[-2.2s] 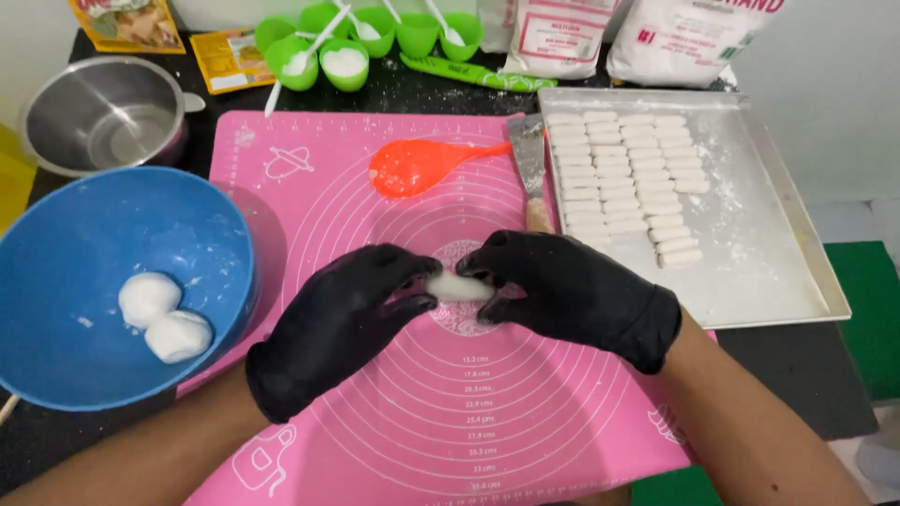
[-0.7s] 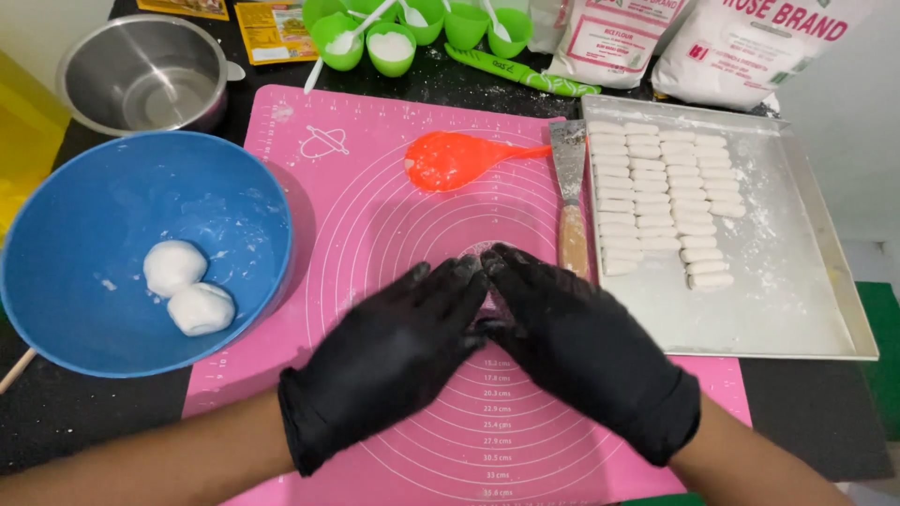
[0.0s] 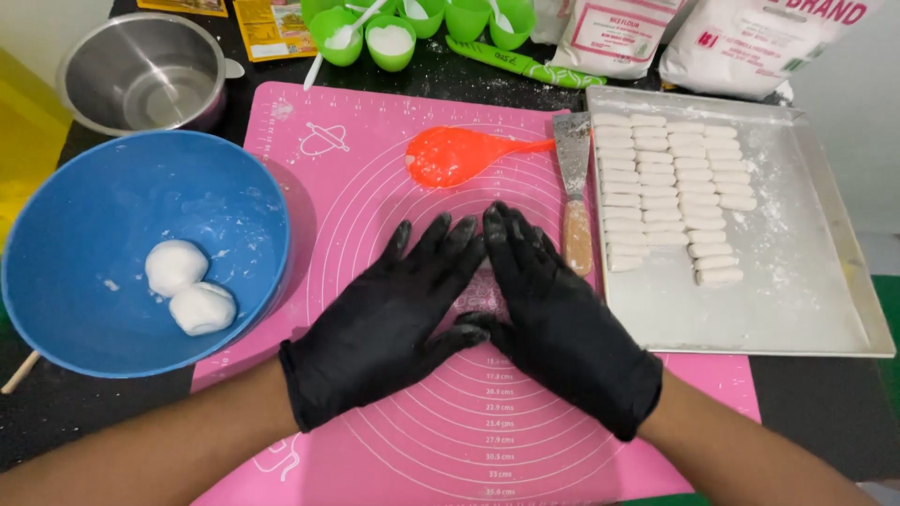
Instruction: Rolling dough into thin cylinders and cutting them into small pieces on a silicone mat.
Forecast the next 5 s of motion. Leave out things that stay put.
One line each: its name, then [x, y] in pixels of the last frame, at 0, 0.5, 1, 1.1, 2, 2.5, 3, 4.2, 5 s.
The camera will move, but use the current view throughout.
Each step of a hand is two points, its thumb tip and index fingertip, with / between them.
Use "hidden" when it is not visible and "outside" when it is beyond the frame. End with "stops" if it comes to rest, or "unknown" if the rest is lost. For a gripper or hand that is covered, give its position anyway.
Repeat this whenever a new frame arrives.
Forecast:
white dough cylinder: hidden hidden hidden hidden [472, 300] [469, 266] hidden hidden [463, 287]
left hand: [485, 330]/[485, 243] [480, 334]/[479, 257] [465, 302]/[479, 291] [461, 307]/[471, 302] [439, 254]/[466, 221] [430, 252]/[460, 210] [432, 242]/[450, 192] [425, 232]/[444, 175] [455, 279]/[459, 256]
right hand: [465, 319]/[485, 227] [454, 340]/[482, 237] [448, 348]/[476, 254] [445, 341]/[476, 274] [462, 322]/[459, 238] [484, 277]/[467, 230] [443, 362]/[433, 253] [435, 383]/[412, 289] [481, 312]/[464, 267]

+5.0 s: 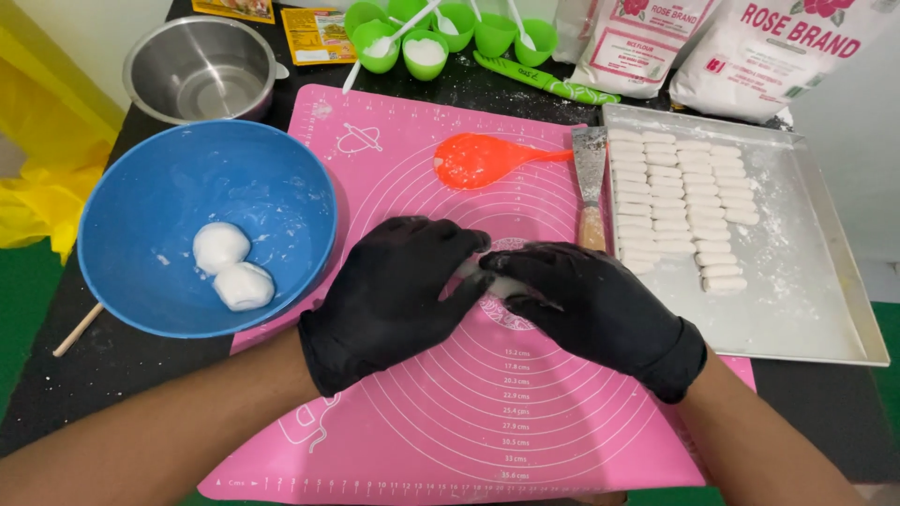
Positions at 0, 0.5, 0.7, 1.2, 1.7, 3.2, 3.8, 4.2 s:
white dough cylinder: [492, 278] [494, 270] [499, 270] [498, 272] [495, 271] [500, 283] [505, 295] [492, 279]
left hand: [487, 270]/[490, 249] [478, 275]/[494, 244] [483, 281]/[496, 251] [495, 284]/[508, 260] [475, 280]/[494, 256] [489, 311]/[495, 270] [488, 300]/[496, 282] [489, 289]/[493, 247]
right hand: [507, 303]/[492, 261] [520, 290]/[509, 242] [521, 292]/[521, 252] [517, 287]/[518, 254] [511, 284]/[503, 251] [496, 311]/[498, 266] [499, 314]/[503, 270] [497, 298]/[500, 253]

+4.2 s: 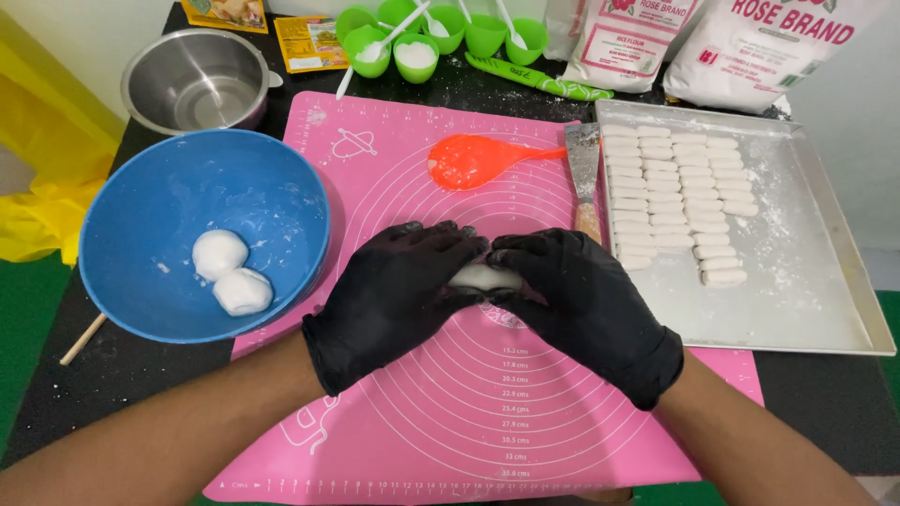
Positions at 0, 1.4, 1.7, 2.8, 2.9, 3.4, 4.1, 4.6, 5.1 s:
left hand: [483, 288]/[485, 246] [469, 272]/[483, 241] [487, 295]/[486, 273] [480, 264]/[478, 261] [474, 277]/[473, 272] [476, 274]/[483, 237] [462, 359]/[477, 299] [470, 295]/[484, 240] [458, 349]/[479, 292]
right hand: [491, 297]/[492, 252] [498, 277]/[493, 243] [493, 300]/[500, 267] [498, 277]/[492, 248] [487, 302]/[487, 261] [492, 277]/[494, 240] [465, 375]/[481, 303] [466, 310]/[484, 244] [466, 369]/[478, 301]

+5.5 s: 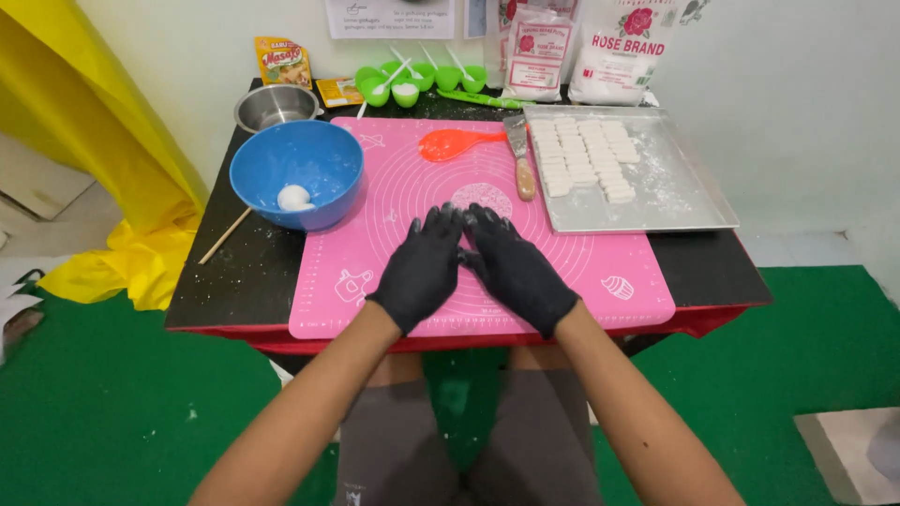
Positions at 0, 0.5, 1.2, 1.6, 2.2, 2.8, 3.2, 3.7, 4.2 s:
left hand: [452, 258]/[461, 217] [453, 257]/[462, 216] [448, 227]/[456, 189] [454, 256]/[459, 213] [448, 257]/[453, 212] [443, 271]/[450, 225] [440, 269]/[454, 224] [453, 224]/[451, 192] [462, 240]/[449, 196]
right hand: [456, 253]/[460, 217] [460, 257]/[466, 220] [457, 222]/[461, 187] [463, 254]/[459, 209] [460, 249]/[452, 206] [448, 269]/[450, 216] [450, 259]/[454, 207] [455, 226]/[451, 185] [459, 234]/[452, 191]

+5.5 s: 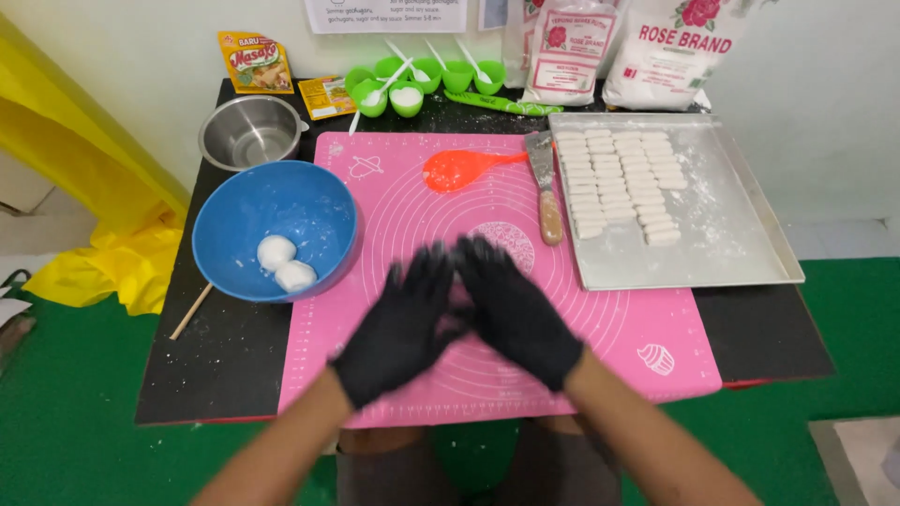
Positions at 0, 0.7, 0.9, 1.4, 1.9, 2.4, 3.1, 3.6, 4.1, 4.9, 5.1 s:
white dough cylinder: hidden [452, 257] [452, 256] [454, 254] hidden hidden hidden [433, 322] [432, 299] [431, 265] [431, 256]
left hand: [465, 331]/[453, 262] [468, 284]/[449, 231] [468, 373]/[456, 299] [456, 288]/[451, 233] [455, 317]/[444, 260] [458, 354]/[444, 295] [458, 367]/[442, 306] [409, 430]/[435, 358] [437, 391]/[422, 322] [439, 352]/[423, 287] [440, 295]/[424, 237]
right hand: [463, 310]/[453, 257] [450, 279]/[445, 226] [467, 359]/[452, 292] [460, 264]/[450, 226] [466, 295]/[446, 253] [456, 337]/[448, 291] [456, 341]/[441, 296] [453, 391]/[436, 339] [436, 371]/[423, 318] [430, 334]/[423, 284] [431, 275]/[425, 234]

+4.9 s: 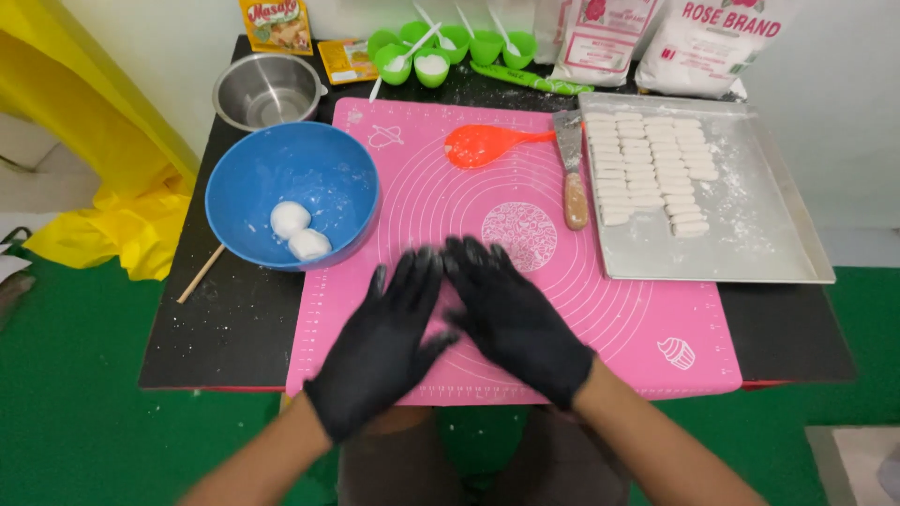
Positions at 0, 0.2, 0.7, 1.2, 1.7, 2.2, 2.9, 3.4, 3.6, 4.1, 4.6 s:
white dough cylinder: [450, 243] [450, 234] [451, 253] [452, 272] [460, 284] [453, 268] [458, 277] [456, 275] [455, 274] hidden hidden
left hand: [455, 333]/[442, 265] [458, 274]/[445, 214] [467, 319]/[452, 260] [456, 343]/[450, 283] [449, 370]/[450, 306] [453, 339]/[456, 279] [453, 363]/[447, 296] [460, 306]/[452, 245] [461, 375]/[451, 310] [458, 338]/[452, 282] [456, 283]/[448, 234]
right hand: [447, 314]/[443, 261] [448, 254]/[445, 211] [464, 315]/[450, 260] [456, 344]/[455, 279] [473, 364]/[463, 302] [463, 333]/[455, 276] [471, 347]/[462, 289] [463, 292]/[456, 243] [465, 347]/[457, 294] [462, 324]/[453, 273] [454, 277]/[448, 232]

